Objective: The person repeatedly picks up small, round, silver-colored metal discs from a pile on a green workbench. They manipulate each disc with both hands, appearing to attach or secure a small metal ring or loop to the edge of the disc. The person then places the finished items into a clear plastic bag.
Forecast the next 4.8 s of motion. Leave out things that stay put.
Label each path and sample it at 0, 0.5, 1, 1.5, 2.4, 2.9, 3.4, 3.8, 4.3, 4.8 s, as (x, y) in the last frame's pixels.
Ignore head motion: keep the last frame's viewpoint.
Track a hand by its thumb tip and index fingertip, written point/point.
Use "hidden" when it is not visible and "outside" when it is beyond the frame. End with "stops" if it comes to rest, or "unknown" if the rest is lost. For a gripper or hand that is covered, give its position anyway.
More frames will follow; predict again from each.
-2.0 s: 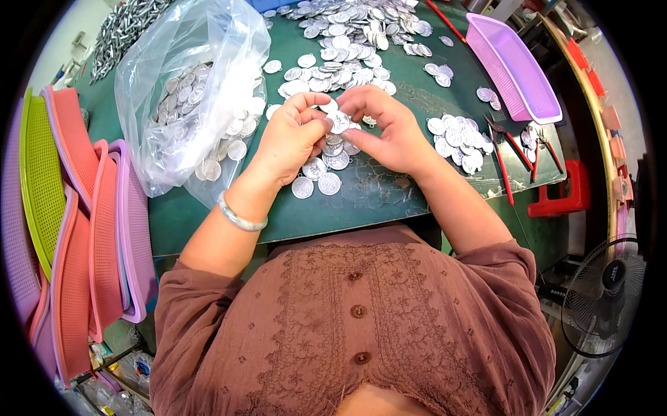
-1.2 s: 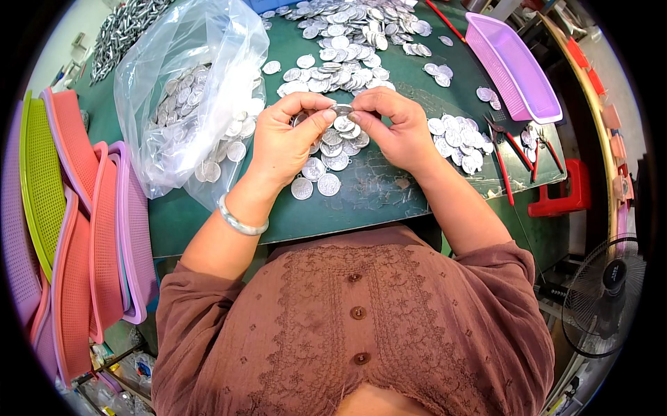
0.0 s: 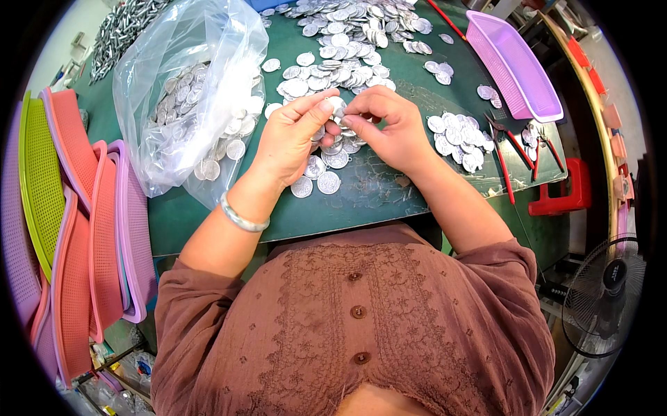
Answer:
stack of silver discs: (318, 133) (303, 128) (302, 132) hidden hidden hidden (312, 133) (312, 133) (299, 130) (311, 140)
silver metal disc: (336, 108) (321, 107) hidden hidden hidden hidden hidden hidden hidden hidden
silver metal disc: hidden (344, 121) (342, 127) (352, 128) (343, 112) (342, 111) (340, 108) (337, 106) (305, 117) hidden
silver metal disc: hidden hidden hidden hidden (350, 130) (350, 130) (350, 130) (350, 130) (349, 129) (342, 113)
left hand: (328, 105)/(338, 96) (306, 93)/(324, 97) (311, 104)/(315, 103) (328, 112)/(332, 110) (328, 110)/(334, 114) (326, 110)/(333, 113) (326, 108)/(335, 96) (322, 109)/(332, 94) (305, 100)/(311, 98) (327, 110)/(333, 126)
right hand: (353, 119)/(352, 113) (361, 113)/(356, 101) (350, 136)/(349, 126) (354, 129)/(356, 120) (361, 109)/(352, 109) (360, 109)/(353, 107) (356, 118)/(352, 103) (357, 116)/(353, 93) (354, 138)/(359, 123) (355, 119)/(347, 110)

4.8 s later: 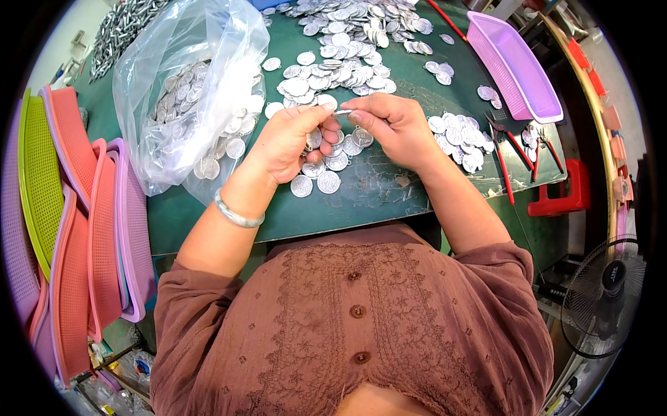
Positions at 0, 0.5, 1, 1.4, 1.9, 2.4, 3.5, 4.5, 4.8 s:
silver metal disc: (362, 137) (362, 137) (362, 137) (362, 137) (362, 137) (362, 137) (362, 130) (395, 112) (459, 126)
left hand: (328, 109)/(333, 125) (332, 114)/(333, 112) (333, 112)/(335, 108) (328, 107)/(333, 110) (325, 103)/(333, 106) (327, 110)/(334, 100) (319, 103)/(323, 110) (316, 106)/(328, 105) (311, 100)/(321, 100)
right hand: (355, 119)/(348, 109) (357, 118)/(350, 103) (358, 115)/(351, 107) (360, 109)/(351, 108) (359, 114)/(352, 109) (359, 119)/(349, 106) (364, 141)/(358, 117) (403, 104)/(396, 96) (462, 119)/(460, 113)

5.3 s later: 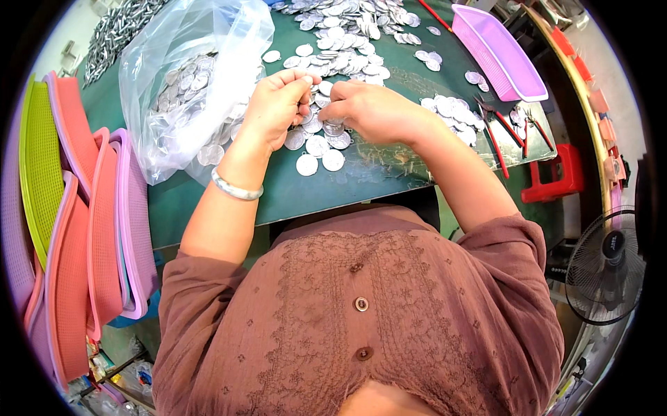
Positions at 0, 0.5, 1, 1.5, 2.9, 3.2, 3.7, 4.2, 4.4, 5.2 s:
silver metal disc: (331, 124) (349, 105) (358, 105) (365, 108) (345, 103) (342, 102) (348, 111) (357, 114) (358, 114) hidden
silver metal disc: (340, 139) (340, 139) (340, 139) (340, 139) (340, 139) (340, 139) (340, 139) (345, 135) (346, 134) (353, 128)
left hand: (310, 80)/(320, 83) (340, 104)/(341, 106) (347, 105)/(350, 108) (347, 104)/(354, 105) (331, 92)/(348, 85) (331, 96)/(346, 87) (343, 117)/(349, 89) (348, 119)/(351, 86) (349, 120)/(351, 85) (205, 49)/(204, 37)
right hand: (349, 119)/(331, 117) (360, 97)/(350, 94) (375, 104)/(364, 100) (383, 108)/(373, 99) (371, 114)/(366, 100) (378, 111)/(371, 102) (364, 123)/(361, 114) (367, 122)/(365, 120) (366, 124)/(365, 121) (359, 140)/(358, 119)

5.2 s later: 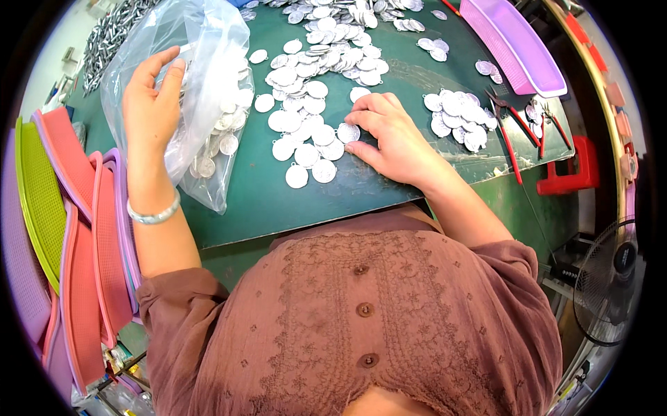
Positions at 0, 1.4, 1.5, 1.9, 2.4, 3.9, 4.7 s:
silver metal disc: (348, 132) (353, 113) (355, 112) (353, 113) (352, 113) hidden hidden
silver metal disc: hidden hidden hidden hidden hidden (331, 132) (343, 106)
left hand: (180, 64)/(179, 50) (344, 118)/(351, 111) (337, 115)/(349, 106) (339, 112)/(350, 108) unknown
right hand: (355, 145)/(353, 122) (371, 114)/(359, 111) (372, 112)/(362, 112) (371, 113)/(361, 113) (371, 114)/(361, 114) (339, 139)/(337, 120) (358, 110)/(355, 107)

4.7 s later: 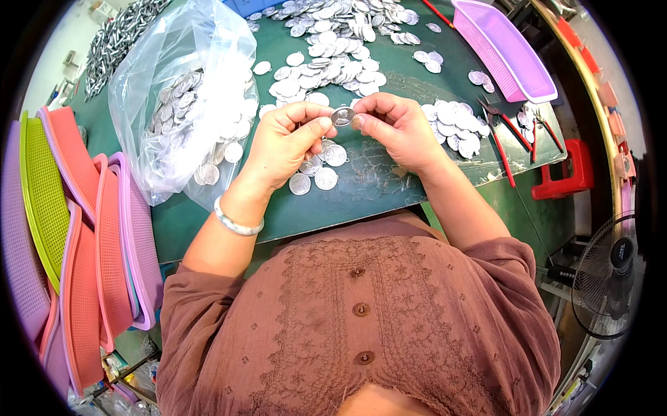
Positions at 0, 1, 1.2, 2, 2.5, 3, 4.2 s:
silver metal disc: (343, 116) (341, 119) (327, 130) hidden hidden hidden hidden
silver metal disc: (336, 155) (336, 155) (336, 155) (340, 128) (338, 121) (341, 121) hidden
left hand: (327, 120)/(332, 117) (323, 113)/(335, 122) (308, 101)/(335, 112) (305, 102)/(321, 113) (324, 118)/(327, 120) (326, 120)/(332, 119) (310, 106)/(319, 107)
right hand: (357, 120)/(354, 118) (360, 115)/(352, 117) (348, 131)/(339, 127) (355, 135)/(354, 125) (358, 126)/(353, 114) (357, 125)/(352, 118) (336, 160)/(332, 149)

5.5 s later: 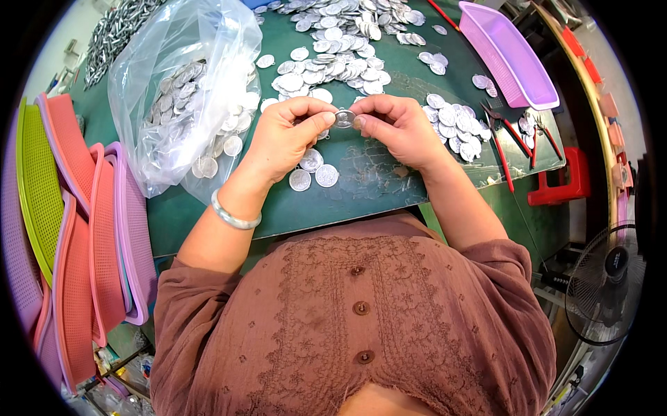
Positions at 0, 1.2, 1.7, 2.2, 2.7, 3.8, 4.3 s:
left hand: (330, 117)/(336, 114) (332, 119)/(337, 110) (328, 113)/(339, 102) (328, 115)/(342, 101) (331, 120)/(346, 104) (331, 115)/(344, 111) (329, 112)/(336, 119)
right hand: (360, 123)/(351, 116) (362, 118)/(357, 109) (356, 131)/(351, 121) (352, 137)/(350, 130) (353, 142)/(352, 135) (353, 127)/(360, 120) (365, 107)/(353, 111)

